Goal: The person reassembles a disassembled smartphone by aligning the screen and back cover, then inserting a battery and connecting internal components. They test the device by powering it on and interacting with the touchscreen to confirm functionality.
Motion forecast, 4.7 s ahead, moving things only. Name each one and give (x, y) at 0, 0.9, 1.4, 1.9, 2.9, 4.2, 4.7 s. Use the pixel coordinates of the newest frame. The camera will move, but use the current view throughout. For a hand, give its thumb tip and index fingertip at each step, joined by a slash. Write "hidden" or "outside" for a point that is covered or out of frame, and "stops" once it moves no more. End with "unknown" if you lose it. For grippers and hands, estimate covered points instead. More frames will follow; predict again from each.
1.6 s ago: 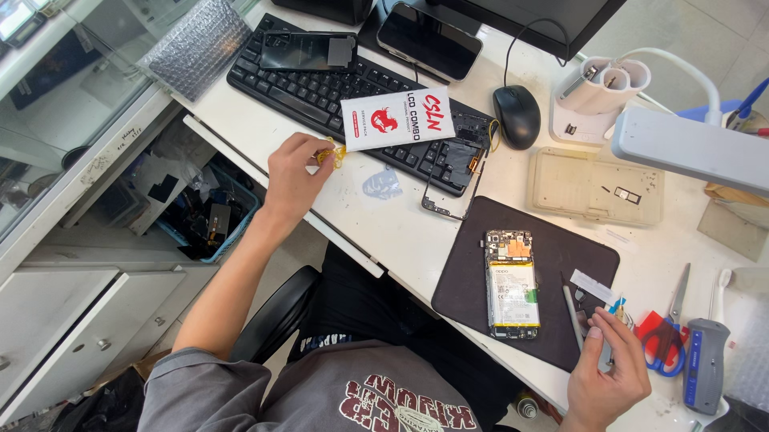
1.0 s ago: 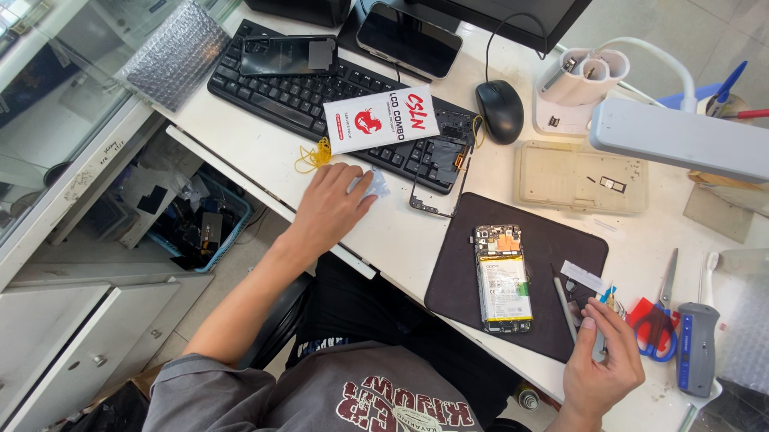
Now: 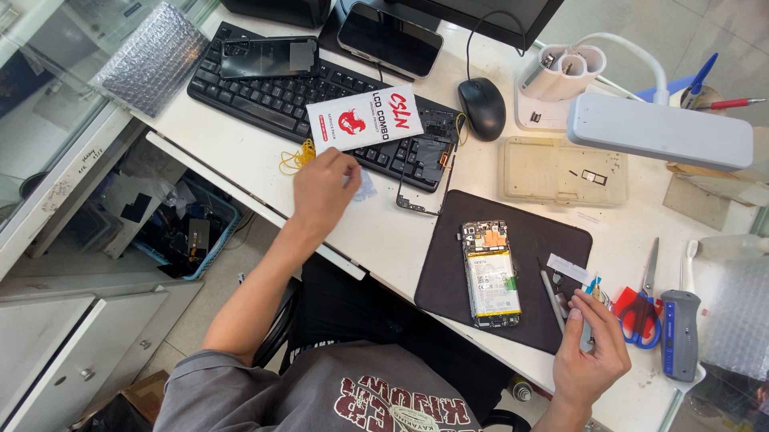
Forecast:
smartphone with open back: (490, 274) (490, 274) (496, 286) (492, 285) (472, 311) (515, 282) (512, 289)
left hand: (354, 169)/(350, 169) (237, 274)/(231, 264) (468, 288)/(551, 256) (467, 279)/(529, 257) (460, 307)/(478, 294) (520, 291)/(535, 239) (516, 294)/(534, 240)
right hand: (577, 310)/(577, 299) (560, 312)/(563, 298) (475, 317)/(537, 281) (484, 313)/(527, 280) (506, 349)/(504, 313) (522, 343)/(553, 285) (540, 340)/(551, 281)

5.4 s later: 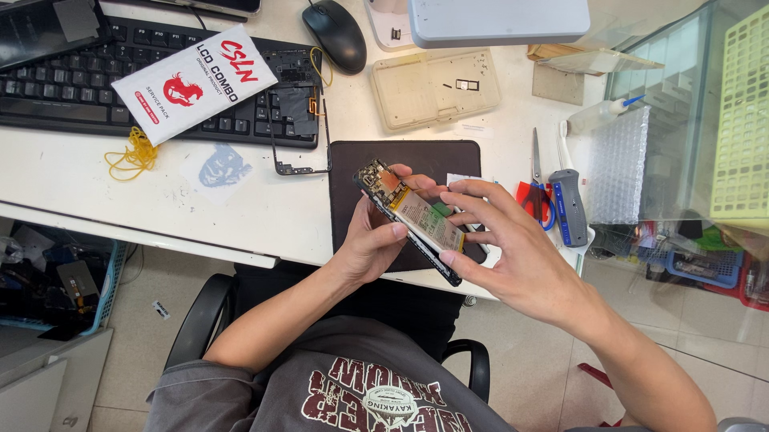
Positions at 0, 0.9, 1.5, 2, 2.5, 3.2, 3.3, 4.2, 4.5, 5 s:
smartphone with open back: (411, 218) (420, 205) (424, 193) (418, 206) (432, 190) (413, 160) (405, 160) (403, 168) stops
slim gray pen-shaped tool: (469, 210) (469, 210) (469, 210) (469, 210) (469, 210) (489, 193) (485, 192) (590, 143) stops
left hand: (405, 229)/(409, 171) (415, 196)/(401, 175) (379, 170)/(410, 162) (373, 180)/(424, 169) (391, 137)/(454, 139) (383, 103)/(445, 135) (378, 103)/(438, 137) (381, 111)/(440, 135) (381, 113)/(439, 136) (376, 114)/(429, 151)
right hand: (444, 260)/(441, 196) (440, 258)/(445, 210) (471, 218)/(455, 202) (461, 242)/(445, 225) (470, 232)/(454, 213) (461, 215)/(477, 191) (466, 215)/(479, 192) (409, 236)/(436, 189) (389, 235)/(422, 181) (387, 233)/(435, 158)

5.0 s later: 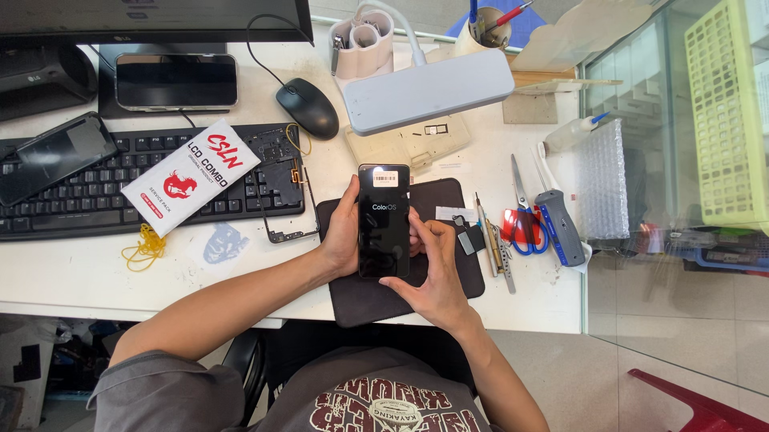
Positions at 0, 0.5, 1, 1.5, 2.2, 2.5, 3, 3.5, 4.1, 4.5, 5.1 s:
left hand: (352, 178)/(406, 202) (339, 176)/(396, 193) (340, 175)/(395, 189) (342, 177)/(395, 195) (377, 212)/(405, 215) (379, 212)/(410, 219) (374, 205)/(403, 199) (358, 187)/(402, 197) (360, 183)/(404, 186) (359, 182)/(405, 187) (358, 186)/(397, 194)
right hand: (378, 286)/(410, 212) (484, 244)/(503, 218) (518, 247)/(523, 234) (458, 234)/(458, 220) (429, 200)/(426, 188) (438, 197)/(436, 186) (433, 201)/(430, 191) (417, 257)/(403, 247) (421, 243)/(405, 229) (423, 241)/(406, 226) (407, 227)/(398, 209)

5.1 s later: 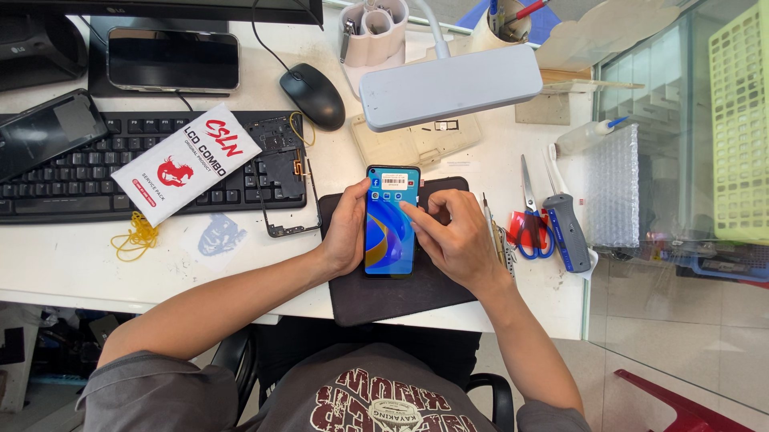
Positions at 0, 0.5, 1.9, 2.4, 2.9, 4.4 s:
right hand: (411, 225)/(403, 207) (407, 219)/(397, 197) (406, 293)/(392, 270) (414, 242)/(404, 223) (414, 203)/(406, 183) (387, 295)/(374, 270)

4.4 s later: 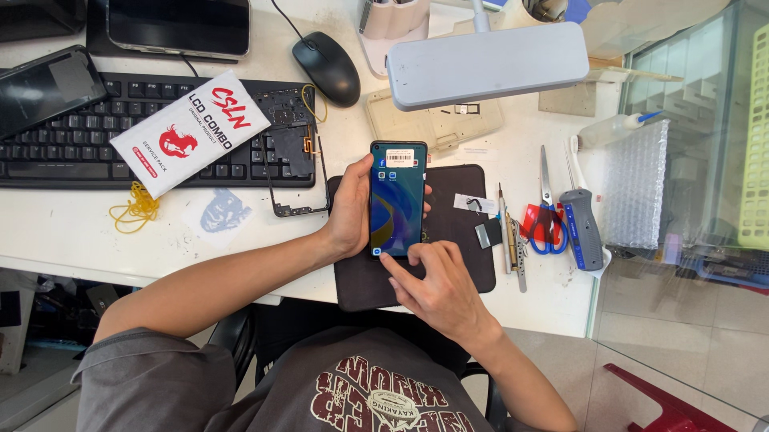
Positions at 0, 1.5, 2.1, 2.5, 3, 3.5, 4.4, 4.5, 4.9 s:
right hand: (395, 283)/(384, 257) (395, 237)/(405, 188) (378, 256)/(386, 205) (391, 261)/(402, 208) (380, 272)/(391, 220) (394, 278)/(404, 228) (394, 307)/(397, 255) (406, 305)/(410, 254) (413, 259)/(422, 203)

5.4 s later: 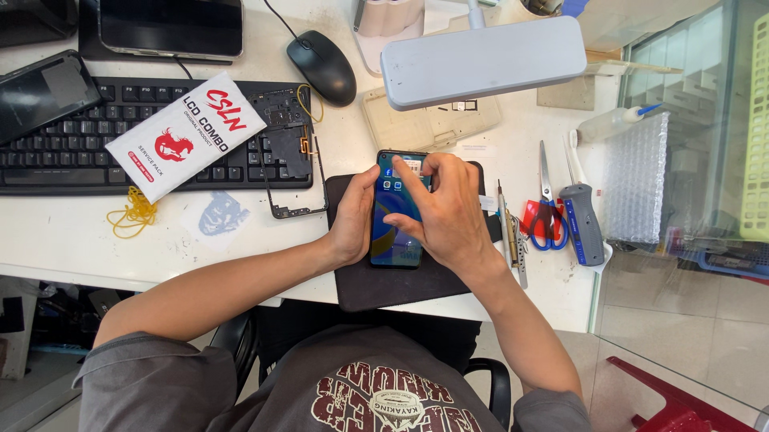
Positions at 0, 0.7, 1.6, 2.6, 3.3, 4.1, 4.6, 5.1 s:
left hand: (369, 167)/(404, 169) (361, 157)/(415, 162) (367, 167)/(412, 173) (360, 157)/(412, 165) (360, 155)/(414, 163) (365, 162)/(415, 170) stops
right hand: (381, 225)/(398, 161) (371, 314)/(375, 250) (408, 246)/(416, 186) (372, 303)/(374, 239) (378, 312)/(378, 250) (416, 243)/(420, 185) (394, 245)/(399, 183) (393, 255)/(396, 197)

